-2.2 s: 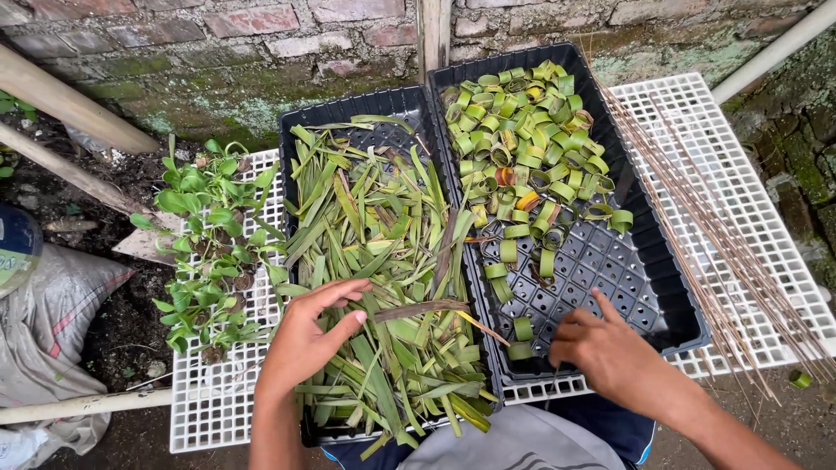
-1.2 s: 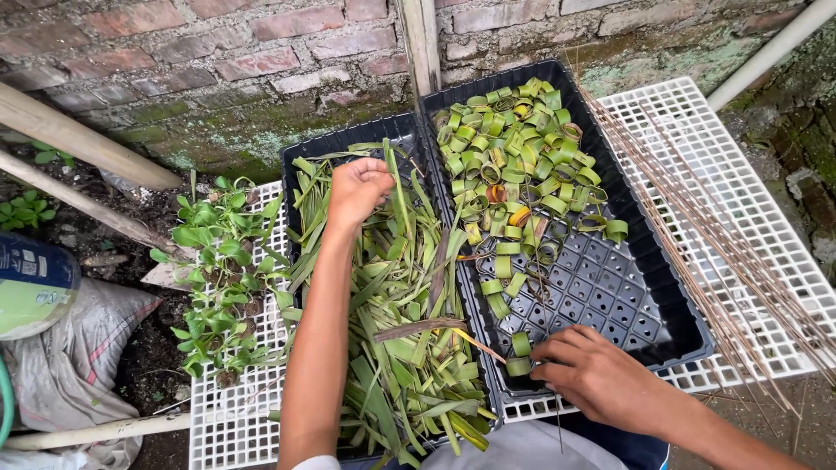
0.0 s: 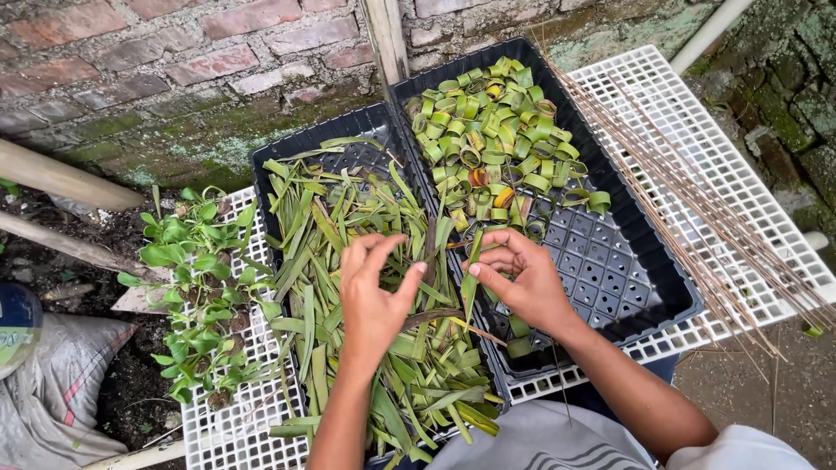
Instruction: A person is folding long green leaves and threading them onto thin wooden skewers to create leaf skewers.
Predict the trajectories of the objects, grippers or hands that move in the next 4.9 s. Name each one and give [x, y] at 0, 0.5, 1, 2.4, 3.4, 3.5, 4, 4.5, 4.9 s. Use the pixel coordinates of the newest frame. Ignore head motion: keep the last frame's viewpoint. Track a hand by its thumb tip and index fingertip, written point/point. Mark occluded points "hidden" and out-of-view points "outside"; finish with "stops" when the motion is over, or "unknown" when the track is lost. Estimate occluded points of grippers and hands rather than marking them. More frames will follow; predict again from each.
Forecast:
green leaf strip with a brown edge: [470, 277] [483, 280] [459, 326] [316, 252] [371, 291] [371, 291] [366, 307] [324, 307] [313, 312]
left hand: [414, 264]/[401, 239] [473, 325]/[479, 302] [441, 359]/[442, 364] [315, 262]/[315, 252] [371, 351]/[379, 338] [361, 360]/[369, 342] [371, 302]/[370, 300] [333, 309]/[320, 286] [374, 294]/[357, 296]
right hand: [474, 269]/[477, 243] [486, 263]/[487, 235] [488, 290]/[494, 308] [533, 302]/[527, 301] [521, 311]/[516, 311] [518, 312]/[514, 310] [524, 312]/[520, 313] [518, 312]/[516, 313] [516, 314]/[514, 315]

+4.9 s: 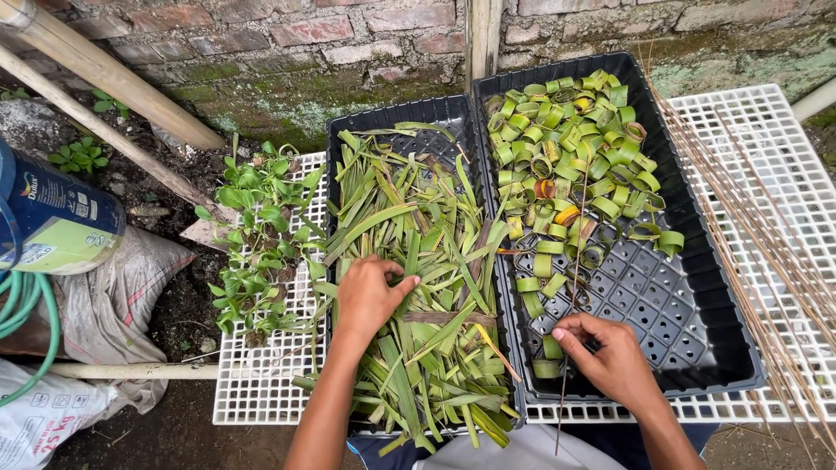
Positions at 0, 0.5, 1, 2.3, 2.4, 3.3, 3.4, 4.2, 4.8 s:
green leaf strip: [411, 261] [438, 271] [474, 288] [490, 300] [491, 300] [497, 305] [499, 303] [498, 290] [503, 285]
left hand: [418, 280]/[400, 278] [443, 277]/[437, 281] [475, 277]/[474, 275] [480, 289]/[492, 277] [478, 290]/[495, 279] [482, 292]/[498, 289] [481, 292]/[497, 291] [490, 301]/[492, 298] [496, 298]/[501, 296]
right hand: [556, 334]/[553, 335] [537, 330]/[533, 333] [476, 338]/[498, 332] [493, 309]/[511, 282] [495, 307]/[513, 281] [507, 305]/[521, 274] [512, 303]/[521, 275] [509, 303]/[525, 286] [507, 297]/[513, 279]

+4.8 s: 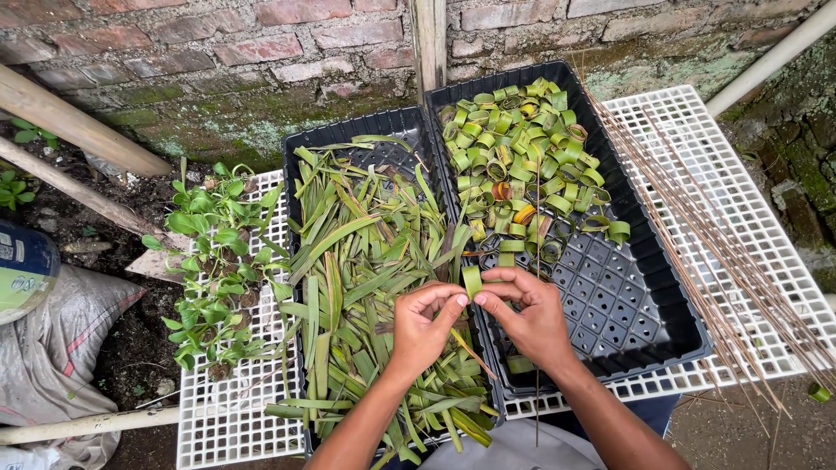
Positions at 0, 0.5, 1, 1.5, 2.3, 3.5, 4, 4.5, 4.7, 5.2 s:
green leaf strip: [472, 282] [469, 280] [459, 278] [447, 273] [443, 269] [461, 283] [465, 274] [467, 281] [467, 284] [468, 303]
thin wooden skewer: [538, 300] [538, 300] [538, 300] [542, 308] [567, 289] [573, 323] [586, 310] [578, 295] [575, 293] [570, 288]
left hand: [467, 295]/[471, 293] [468, 295]/[472, 297] [465, 295]/[465, 280] [449, 283]/[455, 274] [446, 285]/[451, 271] [454, 292]/[467, 284] [462, 290]/[465, 275] [460, 296]/[464, 287] [459, 297]/[464, 291] [463, 312]/[469, 311]
right hand: [477, 294]/[481, 276] [473, 293]/[474, 284] [470, 296]/[467, 287] [534, 430]/[542, 427] [473, 290]/[466, 287] [476, 294]/[469, 296] [481, 286]/[472, 284] [476, 291]/[473, 291] [476, 293]/[472, 293] [474, 307]/[466, 308]

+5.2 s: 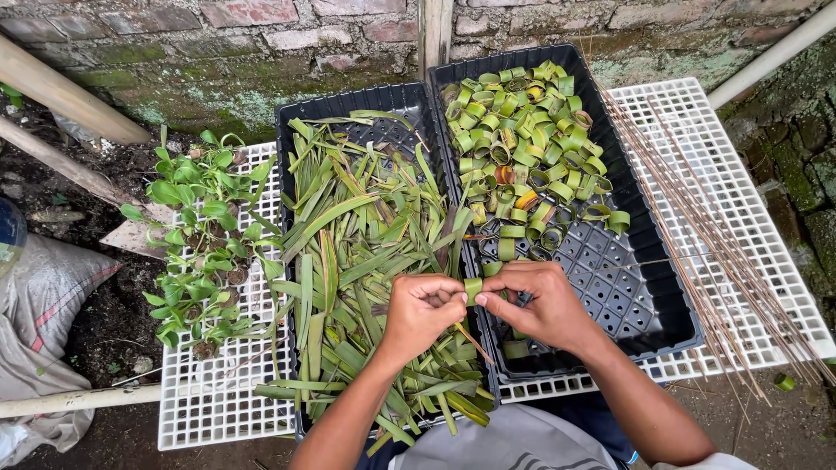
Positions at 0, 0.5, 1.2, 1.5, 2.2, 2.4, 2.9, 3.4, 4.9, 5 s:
green leaf strip: [473, 290] [473, 286] [476, 280] [477, 281] [472, 279] [466, 275] [460, 276] [468, 276] hidden hidden
thin wooden skewer: [577, 278] [575, 273] [580, 285] [581, 286] [584, 291] [586, 300] [582, 299] [591, 358] hidden hidden
left hand: [467, 299]/[472, 298] [464, 295]/[472, 290] [473, 295]/[478, 281] [474, 296]/[480, 285] [476, 294]/[476, 283] [469, 288]/[470, 283] [466, 289]/[469, 280] [469, 284]/[471, 278] [349, 212]/[361, 204] [351, 205]/[360, 195]
right hand: [479, 293]/[471, 295] [484, 283]/[481, 291] [488, 282]/[488, 288] [487, 283]/[487, 292] [483, 286]/[481, 291] [492, 288]/[481, 287] [524, 290]/[512, 285] [527, 333]/[511, 308] [546, 355]/[546, 351] [547, 350]/[543, 338]

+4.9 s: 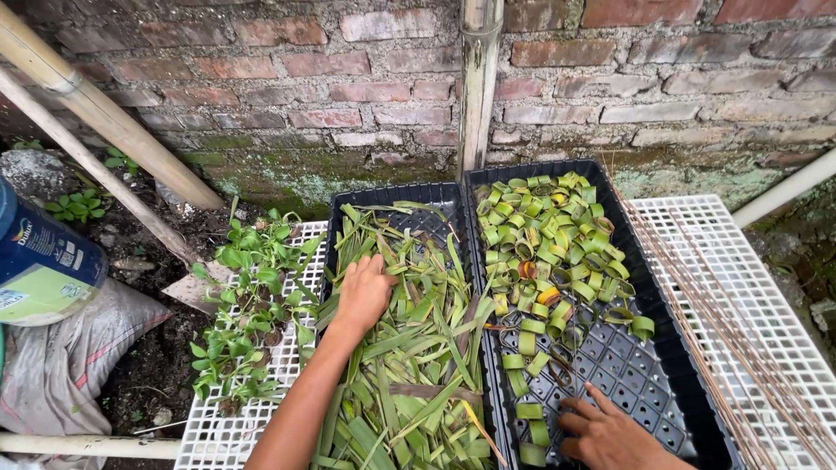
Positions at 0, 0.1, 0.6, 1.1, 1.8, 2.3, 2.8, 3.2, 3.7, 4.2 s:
light green leaf strip: hidden hidden [429, 304] [443, 315] [436, 324] [453, 345] [457, 351] [457, 352] [464, 335] [461, 333]
left hand: [381, 289]/[393, 282] [384, 283]/[393, 275] [381, 267]/[393, 272] [439, 323]/[438, 312] [433, 330]/[429, 309] [445, 341]/[454, 324] [438, 340]/[455, 338] [440, 341]/[454, 343] [460, 353]/[462, 348] [462, 352]/[465, 348]
right hand: [564, 462]/[565, 458] [565, 457]/[562, 443] [499, 350]/[490, 321] [455, 350]/[466, 338] [450, 367]/[439, 360] [459, 352]/[471, 325] [463, 355]/[471, 324] [465, 353]/[468, 328] [470, 342]/[478, 327] [469, 340]/[472, 324]

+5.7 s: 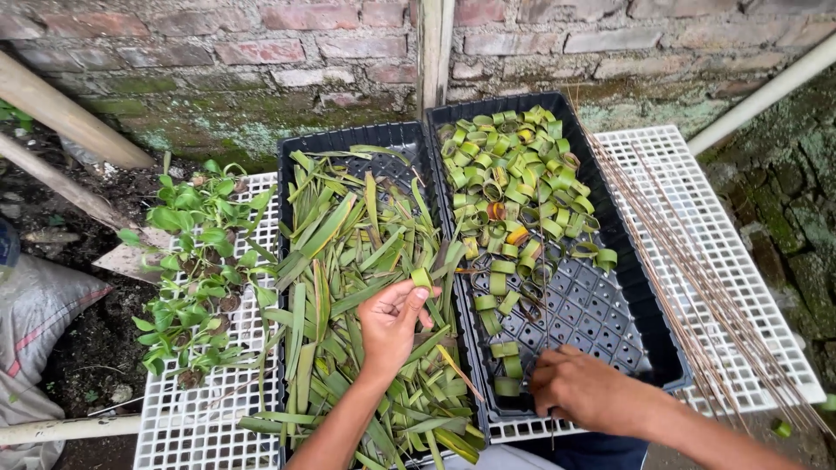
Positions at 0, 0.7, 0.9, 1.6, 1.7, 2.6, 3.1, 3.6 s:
thin wooden skewer: [546, 329] [540, 278] [538, 280] [559, 323] [559, 328] [548, 300] [547, 291] [546, 290]
left hand: [424, 291]/[429, 284] [417, 287]/[415, 267] [419, 289]/[414, 268] [423, 297]/[429, 284] [422, 299]/[427, 285] [423, 292]/[425, 283] [425, 295]/[430, 290] [424, 301]/[428, 290]
right hand: [544, 428]/[543, 420] [449, 282]/[446, 283] [442, 284]/[438, 281] [439, 296]/[438, 292] [441, 296]/[439, 295] [441, 291]/[438, 287] [435, 295]/[433, 288] [433, 294]/[431, 285]

